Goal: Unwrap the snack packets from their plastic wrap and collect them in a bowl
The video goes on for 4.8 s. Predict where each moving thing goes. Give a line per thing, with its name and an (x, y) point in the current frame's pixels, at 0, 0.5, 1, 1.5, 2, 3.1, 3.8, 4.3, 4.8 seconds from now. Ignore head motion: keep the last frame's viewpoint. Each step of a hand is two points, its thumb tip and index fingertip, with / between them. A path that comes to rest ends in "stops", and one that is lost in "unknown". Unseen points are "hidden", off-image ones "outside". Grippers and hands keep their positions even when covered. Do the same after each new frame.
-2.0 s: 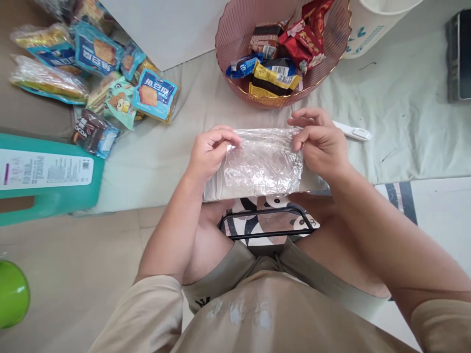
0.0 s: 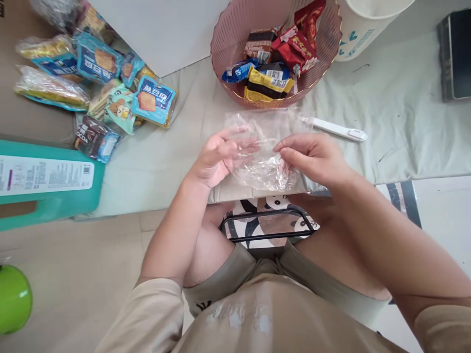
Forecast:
clear plastic wrap sheet: (263, 152) (260, 152) (262, 151) (273, 138) (273, 139) (293, 42) (360, 6) outside hidden
left hand: (246, 147)/(248, 134) (246, 151)/(243, 147) (244, 155)/(239, 143) (227, 127)/(214, 119) (270, 147)/(270, 123) (288, 53)/(276, 57) (364, 20)/outside outside (150, 135)/(141, 137)
right hand: (274, 156)/(273, 158) (279, 147)/(273, 144) (279, 147)/(286, 136) (282, 141)/(294, 143) (274, 153)/(276, 158) (382, 49)/(358, 74) outside/(430, 44) outside/(417, 49) unknown

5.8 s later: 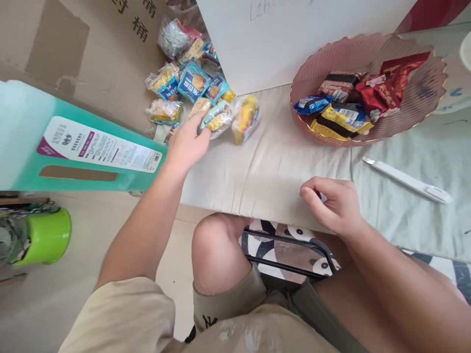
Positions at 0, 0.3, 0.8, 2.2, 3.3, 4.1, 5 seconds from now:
clear plastic wrap sheet: (245, 118) (245, 118) (271, 123) (332, 167) (328, 163) (315, 154) (308, 168)
white utility knife: (407, 180) (407, 180) (407, 180) (362, 178) (395, 180) (340, 187) (418, 183)
yellow snack packet: (245, 118) (245, 118) (267, 126) (321, 167) (320, 162) (309, 154) (305, 169)
wrapped pale green snack bundle: (216, 117) (229, 129) hidden (233, 126) stops
left hand: (209, 130)/(212, 110) (224, 142)/(220, 125) (263, 140)/(282, 117) (328, 182)/(316, 139) (324, 174)/(308, 135) (302, 155)/(290, 147) (294, 166)/(286, 160)
right hand: (303, 187)/(305, 203) (303, 186)/(305, 202) (309, 184)/(313, 198) (327, 183)/(350, 188) (389, 166)/(361, 184) (334, 191)/(328, 208) (341, 189)/(338, 167)

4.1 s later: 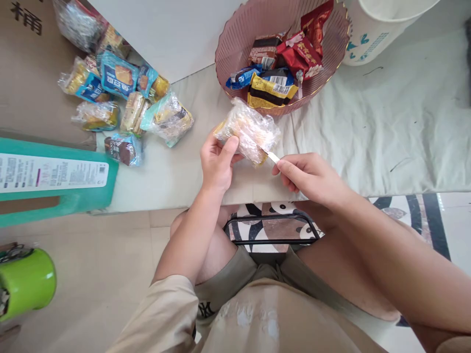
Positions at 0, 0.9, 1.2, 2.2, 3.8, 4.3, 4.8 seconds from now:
clear plastic wrap sheet: (249, 131) (250, 147) (265, 155) (266, 151) (264, 178) (276, 181) (265, 171)
white utility knife: (275, 159) (345, 138) stops
yellow snack packet: (249, 132) (252, 149) (272, 152) (262, 150) (270, 158) (270, 156) (267, 159)
left hand: (233, 135)/(231, 129) (239, 148)/(230, 144) (246, 157)/(243, 158) (212, 145)/(208, 146) (240, 212)/(238, 216) (248, 178)/(250, 147) (215, 154)/(219, 151)
right hand: (272, 164)/(275, 181) (281, 160)/(277, 140) (276, 160)/(276, 122) (343, 131)/(332, 141) (296, 198)/(290, 198) (304, 173)/(297, 146) (301, 163)/(293, 140)

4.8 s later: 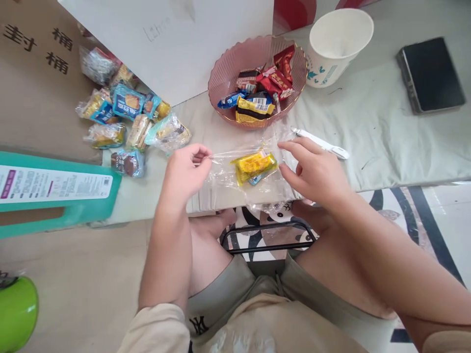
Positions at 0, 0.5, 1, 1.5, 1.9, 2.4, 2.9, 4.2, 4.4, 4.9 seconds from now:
clear plastic wrap sheet: (254, 175) (249, 180) (254, 177) (257, 176) (251, 181) (252, 178) (264, 175) (252, 164) (247, 160) (249, 164)
yellow snack packet: (255, 164) (244, 168) (256, 179) (256, 175) (258, 176) (284, 156) (250, 43) (252, 88) stops
light blue snack packet: (256, 178) (250, 171) (245, 165) (248, 162) (249, 163) (259, 155) (241, 73) stops
left hand: (209, 162)/(213, 159) (193, 152)/(197, 146) (233, 174)/(222, 187) (245, 168)/(251, 159) (230, 171)/(242, 154) (244, 170)/(248, 153) (251, 173)/(252, 155) (215, 148)/(191, 127) (208, 140)/(199, 136) (205, 137)/(195, 138)
right hand: (283, 165)/(275, 146) (256, 176)/(238, 164) (259, 177)/(250, 168) (261, 178)/(251, 162) (263, 177)/(248, 156) (272, 162)/(267, 133) (251, 70)/(249, 44) (297, 137)/(299, 138) (289, 141)/(306, 120) (297, 129)/(303, 129)

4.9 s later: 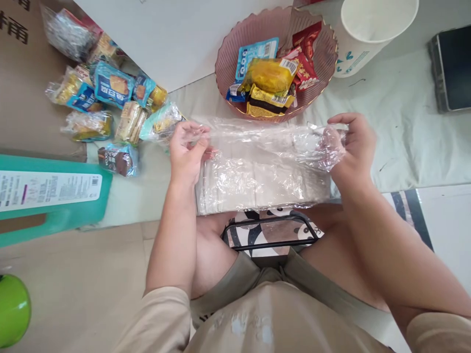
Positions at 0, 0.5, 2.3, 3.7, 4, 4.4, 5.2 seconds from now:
clear plastic wrap sheet: (263, 165) (265, 160) (269, 168) (263, 153) (260, 152) stops
left hand: (213, 133)/(200, 133) (213, 134)/(202, 132) (194, 126)/(207, 149) (227, 152)/(219, 135) (225, 150)/(217, 134) (224, 149)/(214, 130) (224, 146)/(215, 128)
right hand: (321, 127)/(326, 127) (324, 126)/(329, 127) (325, 150)/(324, 158) (275, 171)/(272, 165) (280, 163)/(279, 166) (275, 170)/(274, 165) (271, 162)/(270, 163)

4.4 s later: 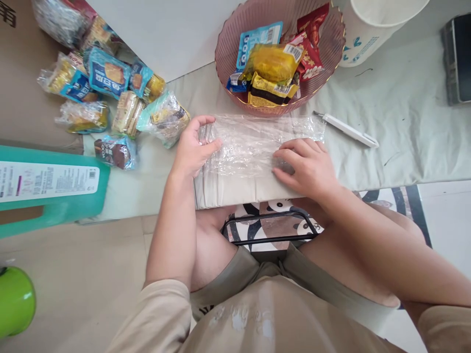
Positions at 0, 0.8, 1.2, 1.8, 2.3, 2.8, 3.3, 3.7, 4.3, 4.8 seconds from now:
clear plastic wrap sheet: (259, 145) (259, 142) (259, 142) (266, 156) (267, 178) (262, 181) (263, 167) (266, 175) (260, 167) (303, 157)
left hand: (223, 141)/(214, 122) (224, 138)/(214, 119) (223, 134)/(215, 118) (231, 147)/(220, 122) (228, 159)/(227, 134) (245, 176)/(248, 141) (218, 127)/(210, 137) (228, 152)/(223, 153) (243, 157)/(237, 143) (274, 164)/(245, 132)
right hand: (276, 164)/(275, 158) (272, 156)/(270, 156) (267, 154)/(265, 163) (296, 146)/(292, 149) (282, 176)/(283, 167) (259, 180)/(268, 174) (272, 164)/(284, 164) (272, 164)/(286, 166) (276, 160)/(286, 163) (303, 169)/(309, 173)

